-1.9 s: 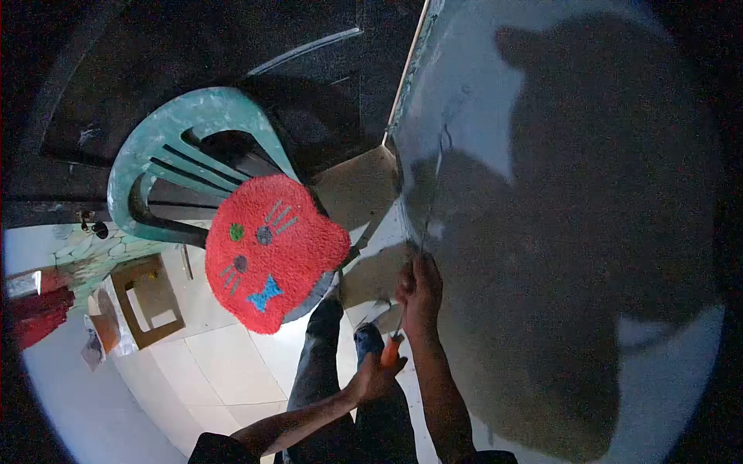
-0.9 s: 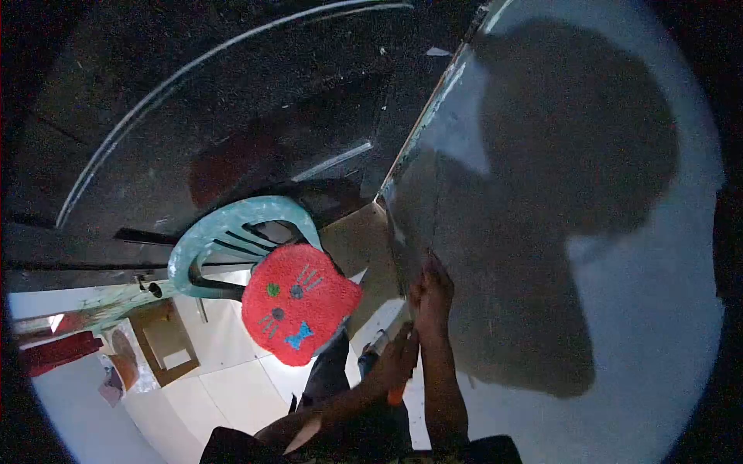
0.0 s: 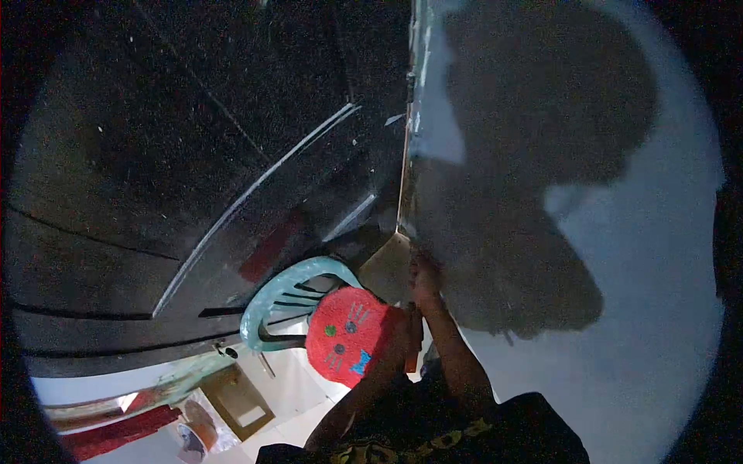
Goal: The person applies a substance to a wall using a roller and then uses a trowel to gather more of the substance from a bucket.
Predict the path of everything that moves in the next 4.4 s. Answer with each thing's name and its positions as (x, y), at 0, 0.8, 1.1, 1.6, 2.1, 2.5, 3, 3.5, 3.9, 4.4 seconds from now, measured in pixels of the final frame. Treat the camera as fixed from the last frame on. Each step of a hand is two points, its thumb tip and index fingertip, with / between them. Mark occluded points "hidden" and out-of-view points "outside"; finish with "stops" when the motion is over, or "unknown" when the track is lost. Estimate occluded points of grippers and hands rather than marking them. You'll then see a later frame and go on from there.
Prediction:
long paint roller with orange handle: (416, 269) (418, 254) (423, 258) (426, 255) (436, 265) (434, 271) (438, 275) (426, 280) (417, 264) (419, 263)
left hand: (419, 323)/(419, 316) (419, 319)/(421, 315) (424, 333)/(424, 330) (428, 323)/(426, 310) (434, 334)/(434, 329) (439, 334)/(437, 327) (437, 343)/(436, 334) (421, 340)/(426, 336) (420, 327)/(426, 319) (418, 319)/(417, 302)
right hand: (415, 261)/(415, 272) (414, 239)/(410, 251) (425, 258)/(418, 262) (423, 249)/(422, 257) (435, 262)/(432, 272) (433, 254)/(430, 256) (435, 273)/(430, 271) (425, 261)/(417, 256) (418, 253)/(409, 249) (415, 254)/(410, 251)

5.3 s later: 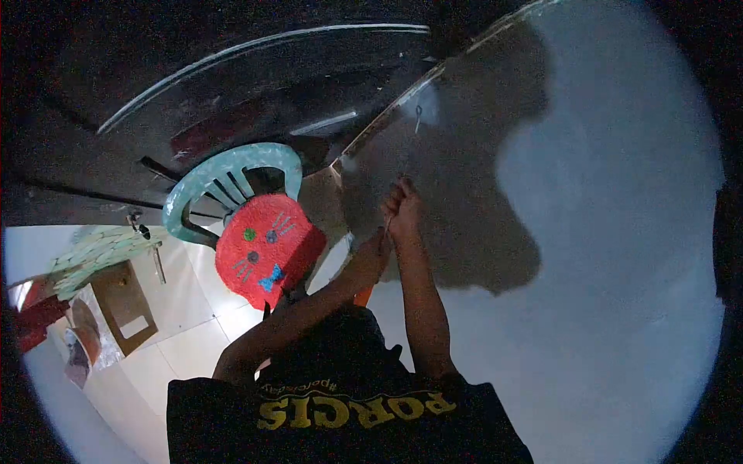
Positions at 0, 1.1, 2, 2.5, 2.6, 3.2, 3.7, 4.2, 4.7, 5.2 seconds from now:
long paint roller with orange handle: (399, 188) (428, 243) (440, 259) (435, 202) (432, 203) (439, 311) (430, 262) (419, 233) (425, 299) (426, 259)
left hand: (388, 245)/(385, 240) (412, 308)/(407, 296) (432, 353)/(432, 338) (435, 264)/(431, 258) (429, 276)/(425, 264) (428, 382)/(428, 383) (424, 335)/(424, 324) (415, 299)/(415, 295) (415, 364)/(414, 362) (418, 322)/(412, 320)
right hand: (402, 185)/(402, 191) (424, 331)/(411, 314) (426, 349)/(428, 338) (437, 272)/(427, 275) (433, 283)/(422, 283) (428, 388)/(426, 380) (430, 338)/(421, 335) (415, 304)/(407, 304) (413, 376)/(418, 364) (409, 338)/(412, 325)

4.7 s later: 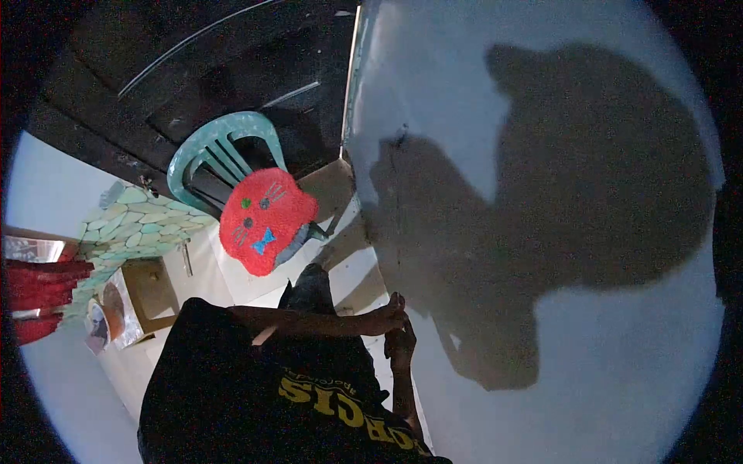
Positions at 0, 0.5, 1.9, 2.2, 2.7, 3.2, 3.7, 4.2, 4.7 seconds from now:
long paint roller with orange handle: (398, 232) (386, 181) (418, 209) (423, 227) (390, 146) (377, 120) (390, 162) (409, 192) (386, 116)
left hand: (399, 318)/(401, 318) (390, 257)/(389, 260) (413, 309)/(405, 323) (418, 342)/(417, 345) (400, 228)/(397, 230) (385, 206)/(390, 208) (368, 132)/(378, 143) (411, 173)/(417, 182) (393, 103)/(390, 104)
right hand: (388, 326)/(397, 313) (373, 270)/(379, 258) (404, 316)/(404, 310) (407, 342)/(409, 333) (383, 234)/(392, 231) (365, 205)/(370, 203) (364, 264)/(379, 260) (385, 302)/(399, 294) (374, 231)/(388, 224)

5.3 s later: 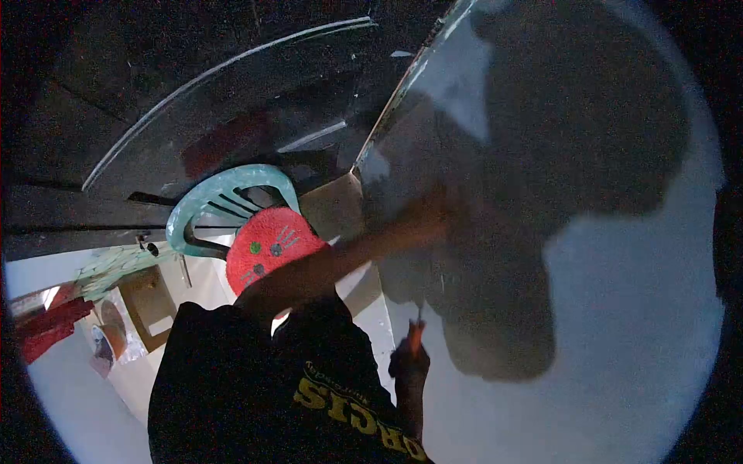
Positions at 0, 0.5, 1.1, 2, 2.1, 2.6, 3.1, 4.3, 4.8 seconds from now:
long paint roller with orange handle: (433, 220) (439, 225) (435, 210) (435, 206) (429, 197) (423, 196) (444, 215) (453, 190) (441, 191)
left hand: (446, 218)/(440, 192) (452, 212)/(444, 193) (441, 185)/(440, 168) (440, 178)/(431, 157) (436, 166)/(426, 150) (428, 164)/(421, 150) (449, 187)/(445, 169) (460, 134)/(453, 122) (452, 127)/(447, 126)
right hand: (405, 336)/(397, 350) (398, 352)/(396, 359) (405, 328)/(400, 326) (409, 330)/(403, 323) (408, 312)/(402, 306) (404, 307)/(395, 300) (410, 349)/(413, 337) (425, 335)/(426, 316) (412, 340)/(417, 316)

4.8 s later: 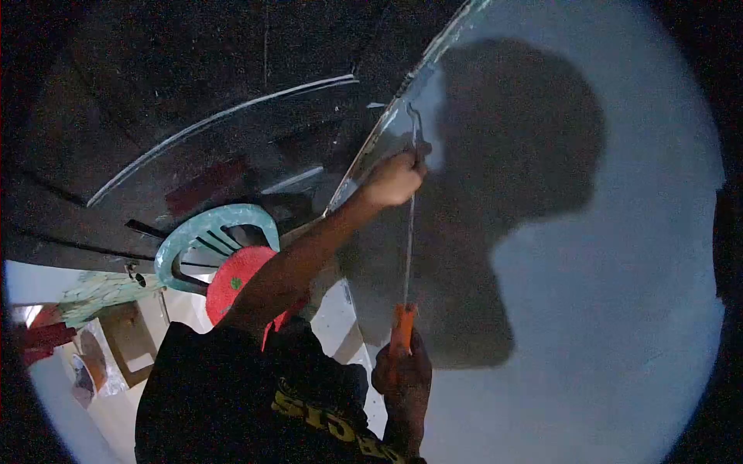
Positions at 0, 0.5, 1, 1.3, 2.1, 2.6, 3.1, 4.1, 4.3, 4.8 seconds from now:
long paint roller with orange handle: (411, 223) (411, 232) (413, 232) (460, 248) (454, 215) (452, 218) (451, 215) (452, 228) (456, 229) (474, 271)
left hand: (418, 169)/(414, 169) (415, 194)/(410, 192) (421, 194)/(414, 191) (468, 203)/(452, 196) (467, 156)/(442, 153) (467, 169)/(443, 165) (466, 165)/(444, 161) (468, 167)/(448, 164) (467, 168)/(448, 163) (485, 234)/(479, 225)
right hand: (397, 344)/(399, 327) (391, 349)/(398, 335) (386, 361)/(403, 337) (424, 397)/(435, 369) (426, 365)/(429, 344) (420, 362)/(425, 346) (423, 353)/(424, 334) (423, 357)/(427, 329) (434, 364)/(434, 332) (450, 391)/(444, 371)

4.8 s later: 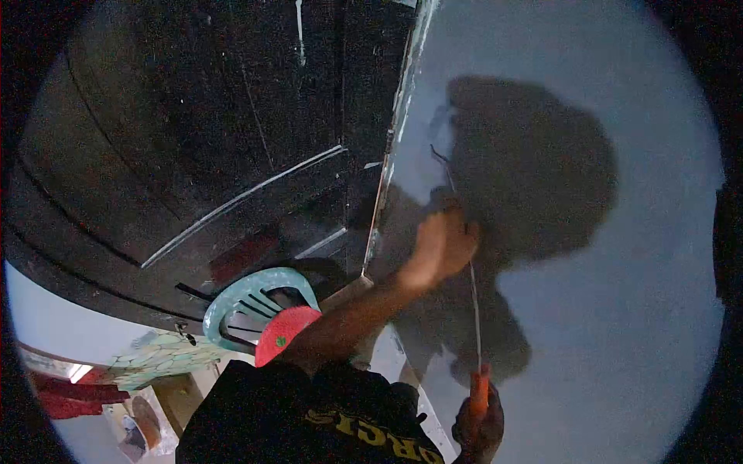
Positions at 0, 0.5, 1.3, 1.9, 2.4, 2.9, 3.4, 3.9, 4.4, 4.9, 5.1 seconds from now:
long paint roller with orange handle: (472, 269) (453, 250) (453, 272) (445, 261) (446, 271) (459, 299) (444, 296) (428, 277) (446, 303) (437, 321) (436, 313)
left hand: (469, 231)/(463, 225) (450, 198)/(434, 193) (450, 241)/(437, 232) (436, 219)/(423, 210) (434, 223)/(422, 213) (452, 269)/(441, 254) (437, 253)/(427, 243) (423, 229)/(414, 221) (441, 266)/(429, 260) (432, 288)/(422, 279) (432, 290)/(423, 283)
right hand: (482, 396)/(476, 380) (470, 379)/(469, 353) (457, 395)/(458, 369) (453, 378)/(452, 353) (452, 376)/(460, 356) (448, 412)/(465, 392) (440, 398)/(453, 379) (431, 375)/(440, 356) (445, 407)/(453, 388) (432, 415)/(444, 400) (432, 412)/(442, 397)

